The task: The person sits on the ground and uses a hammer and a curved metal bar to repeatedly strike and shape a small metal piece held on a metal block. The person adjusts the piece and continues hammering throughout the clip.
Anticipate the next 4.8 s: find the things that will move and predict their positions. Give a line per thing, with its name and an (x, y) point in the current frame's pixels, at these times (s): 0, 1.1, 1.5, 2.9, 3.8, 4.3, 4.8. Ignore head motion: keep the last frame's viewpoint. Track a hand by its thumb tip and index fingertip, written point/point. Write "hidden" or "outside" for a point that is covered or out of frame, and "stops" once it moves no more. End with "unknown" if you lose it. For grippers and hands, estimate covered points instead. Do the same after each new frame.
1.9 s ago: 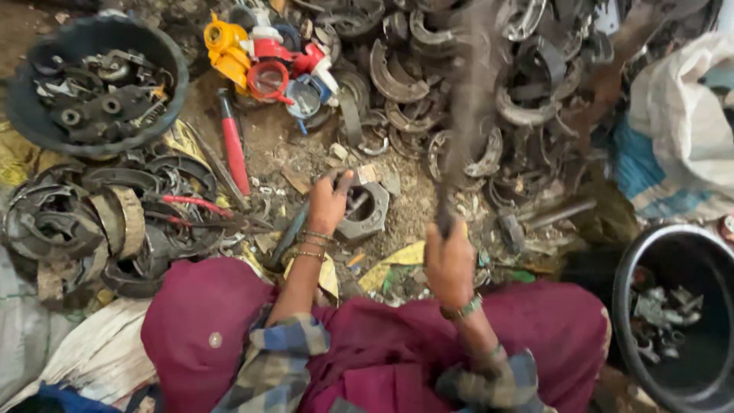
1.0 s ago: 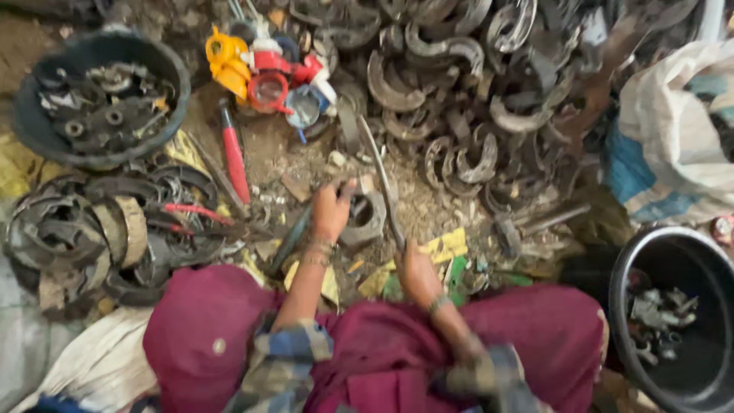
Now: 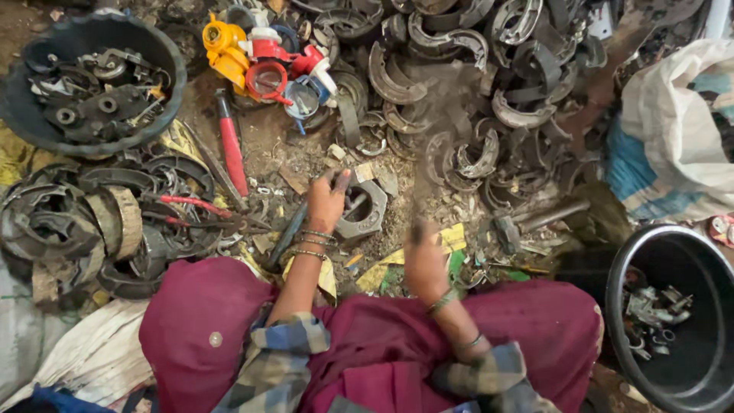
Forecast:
long curved metal blade (machete): (424, 172) (376, 178) (593, 216) (395, 168) (425, 150) (561, 196) (601, 246)
right hand: (407, 237)/(416, 230) (400, 244)/(413, 234) (446, 242)/(452, 236) (397, 239)/(409, 235) (400, 232)/(412, 229) (419, 236)/(428, 229) (442, 245)/(447, 240)

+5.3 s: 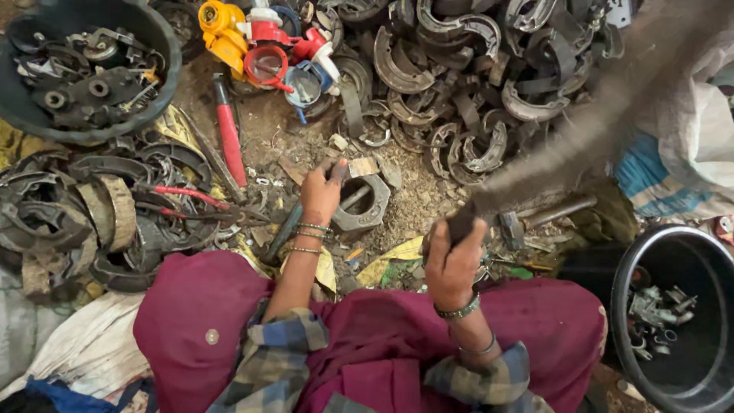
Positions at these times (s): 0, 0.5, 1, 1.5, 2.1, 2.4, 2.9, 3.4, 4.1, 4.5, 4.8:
long curved metal blade (machete): (573, 135) (544, 134) (435, 119) (409, 141) (445, 128) (411, 158) (538, 177) (605, 242) (381, 178) (588, 255) (431, 148)
right hand: (438, 229)/(445, 225) (443, 228)/(450, 223) (414, 221)/(425, 222) (404, 236)/(415, 231) (419, 228)/(428, 222) (400, 230)/(409, 228) (415, 226)/(427, 218) (442, 233)/(447, 226) (388, 246)/(398, 236) (429, 241)/(433, 236) (414, 235)/(427, 224)

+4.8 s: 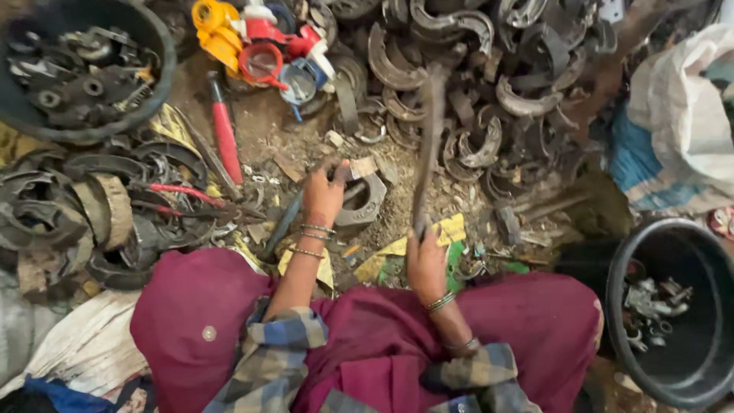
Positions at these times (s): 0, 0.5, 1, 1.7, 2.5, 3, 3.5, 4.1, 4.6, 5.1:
long curved metal blade (machete): (429, 151) (399, 187) (382, 192) stops
small metal piece: (356, 169) (350, 164) (353, 177) (334, 185) hidden hidden hidden hidden hidden hidden
left hand: (348, 165)/(337, 167) (339, 155)/(328, 154) (353, 181)/(339, 170) (347, 200)/(339, 182) (393, 217)/(395, 193) (398, 218)/(398, 199) stops
right hand: (412, 238)/(425, 227) (395, 246)/(405, 246) (390, 226)/(398, 218) (555, 197)/(619, 184) (417, 238)/(436, 212) (417, 242)/(432, 214) stops

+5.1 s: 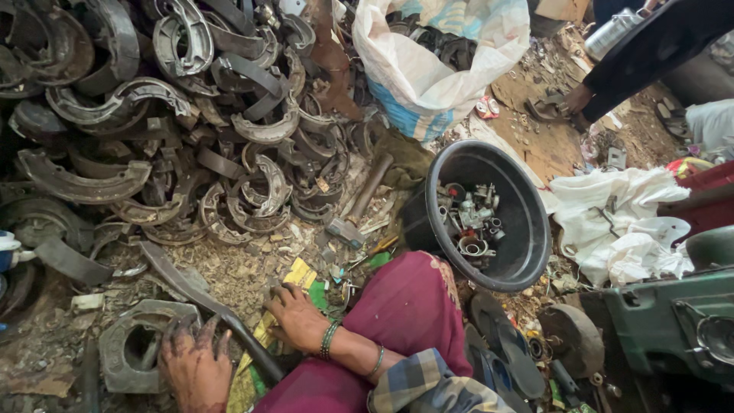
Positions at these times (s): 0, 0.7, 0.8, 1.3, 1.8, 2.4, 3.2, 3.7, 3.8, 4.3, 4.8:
long curved metal blade (machete): (209, 304) (209, 304) (209, 304) (209, 304) (209, 304) (209, 304) (212, 305) (213, 292) (209, 283) (211, 275) (177, 287)
small metal piece: hidden hidden hidden (121, 375) (151, 359) (122, 362) (121, 353) (127, 348) (123, 347) (128, 346) (126, 340)
left hand: (228, 334)/(215, 319) (191, 353)/(172, 338) (169, 367)/(147, 356) (150, 365)/(123, 362) (186, 361)/(146, 349) (127, 359)/(130, 344) (134, 366)/(96, 353) (131, 372)/(106, 378) (126, 374)/(105, 374) (128, 370)/(110, 380) (116, 374)/(115, 378)
right hand: (270, 335)/(263, 302) (266, 347)/(260, 316) (268, 358)/(261, 329) (274, 351)/(265, 327) (279, 341)/(268, 321) (256, 358)/(254, 341) (254, 374)/(262, 350) (249, 366)/(258, 350) (248, 373)/(254, 351) (246, 377)/(252, 353) (232, 385)/(240, 367)

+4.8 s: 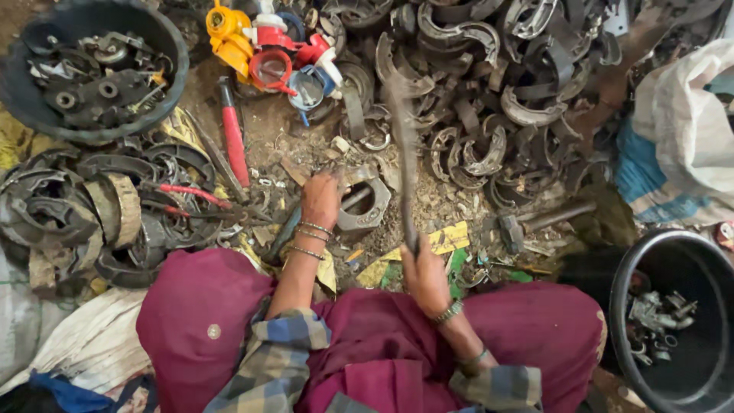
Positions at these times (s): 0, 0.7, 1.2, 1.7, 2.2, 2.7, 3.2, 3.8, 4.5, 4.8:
long curved metal blade (machete): (408, 166) (564, 152) (489, 134) (412, 143) (399, 171) (386, 175) (377, 169) (399, 193) (423, 149) (452, 163)
right hand: (407, 251)/(414, 246) (443, 231)/(451, 224) (435, 237)/(438, 235) (408, 243)/(420, 235) (405, 244)/(416, 238) (399, 238)/(413, 228) (397, 237)/(407, 229) (401, 245)/(413, 243) (417, 238)/(427, 236) (405, 238)/(414, 236)

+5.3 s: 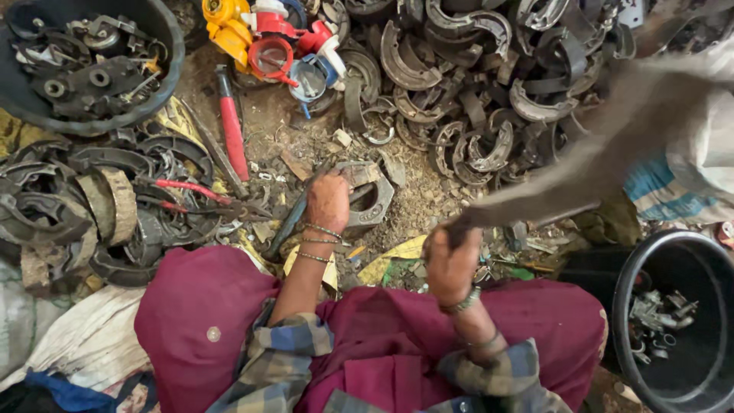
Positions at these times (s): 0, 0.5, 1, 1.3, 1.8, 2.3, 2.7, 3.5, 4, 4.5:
long curved metal blade (machete): (579, 174) (620, 185) (566, 125) (396, 181) (383, 168) (466, 134) (567, 131) (378, 176) (397, 188) (487, 172)
small metal piece: (361, 174) (360, 177) (359, 176) (358, 179) (360, 175) (369, 185) (371, 193) (368, 200) (371, 196) (375, 197)
left hand: (342, 184)/(340, 189) (343, 185)/(342, 190) (340, 189)/(338, 191) (338, 186)/(336, 189) (345, 187)/(341, 190) (351, 197)/(348, 201) (351, 200)/(350, 205) (353, 205)/(351, 208) (350, 205)/(349, 210) (357, 208)/(355, 210)
right hand: (438, 232)/(441, 229) (454, 228)/(459, 223) (454, 225)/(459, 217) (401, 235)/(413, 227) (402, 240)/(412, 234) (421, 233)/(432, 225) (450, 235)/(457, 230) (406, 254)/(417, 247) (407, 248)/(418, 247) (431, 245)/(438, 234)

